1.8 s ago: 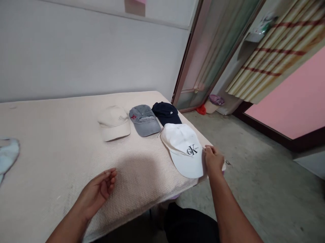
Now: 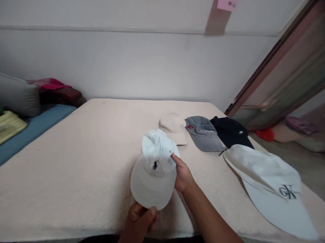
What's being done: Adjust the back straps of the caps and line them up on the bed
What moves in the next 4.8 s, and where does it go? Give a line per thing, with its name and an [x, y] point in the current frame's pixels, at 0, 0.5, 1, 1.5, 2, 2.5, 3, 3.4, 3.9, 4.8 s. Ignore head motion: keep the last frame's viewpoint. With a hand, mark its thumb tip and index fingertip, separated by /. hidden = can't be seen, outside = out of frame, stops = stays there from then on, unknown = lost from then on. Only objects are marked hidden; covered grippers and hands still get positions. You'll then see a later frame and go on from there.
light blue cap with polo logo: [155, 169] [158, 204] [187, 211] [186, 232] [184, 228] [186, 234] [184, 236] [185, 237] [188, 241] outside
left hand: [156, 207]/[154, 216] [125, 175]/[136, 177] [145, 193]/[151, 193] [161, 192]/[162, 189] [165, 185]/[167, 185] [165, 186]/[166, 189] [164, 188]/[164, 193] [166, 192]/[165, 197] [170, 196]/[170, 206] [171, 199]/[168, 207]
right hand: [171, 153]/[161, 153] [172, 191]/[161, 182] [196, 191]/[185, 179] [192, 184]/[184, 183] [189, 172]/[186, 175] [186, 174]/[186, 179] [175, 186]/[177, 190] [175, 189]/[177, 194] [177, 199]/[176, 203] [175, 202]/[177, 204]

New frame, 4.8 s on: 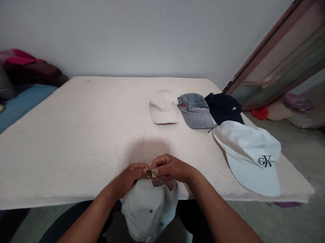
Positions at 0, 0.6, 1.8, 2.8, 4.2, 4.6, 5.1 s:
light blue cap with polo logo: [149, 207] [149, 206] [150, 206] [151, 209] [164, 182] [194, 174] [191, 171]
left hand: [151, 170]/[149, 178] [152, 171]/[158, 171] [151, 173]/[149, 175] [151, 174]/[155, 174] [145, 141]/[152, 142] [166, 144]/[173, 143] [172, 151]/[175, 150]
right hand: [154, 173]/[157, 175] [153, 167]/[146, 166] [154, 170]/[157, 173] [154, 176]/[147, 168] [187, 162]/[180, 158] [213, 139]/[210, 139] [206, 144]/[202, 145]

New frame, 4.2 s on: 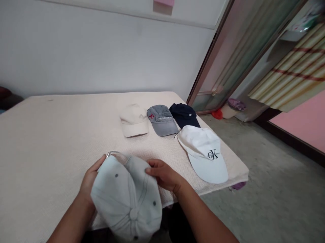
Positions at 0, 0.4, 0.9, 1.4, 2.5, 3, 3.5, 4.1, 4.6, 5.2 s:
light blue cap with polo logo: [128, 197] [156, 181] [157, 179] [161, 169] [159, 167] stops
left hand: [109, 158]/[116, 159] [131, 158]/[138, 156] [140, 163]/[142, 162] [140, 161]/[142, 157] [106, 168]/[107, 162] [96, 186]/[96, 181] [81, 200]/[79, 193] unknown
right hand: [147, 171]/[143, 169] [169, 146]/[169, 146] [167, 150]/[166, 152] [170, 147]/[169, 144] [116, 168]/[114, 170] [118, 166]/[119, 165] [120, 179]/[121, 173] unknown

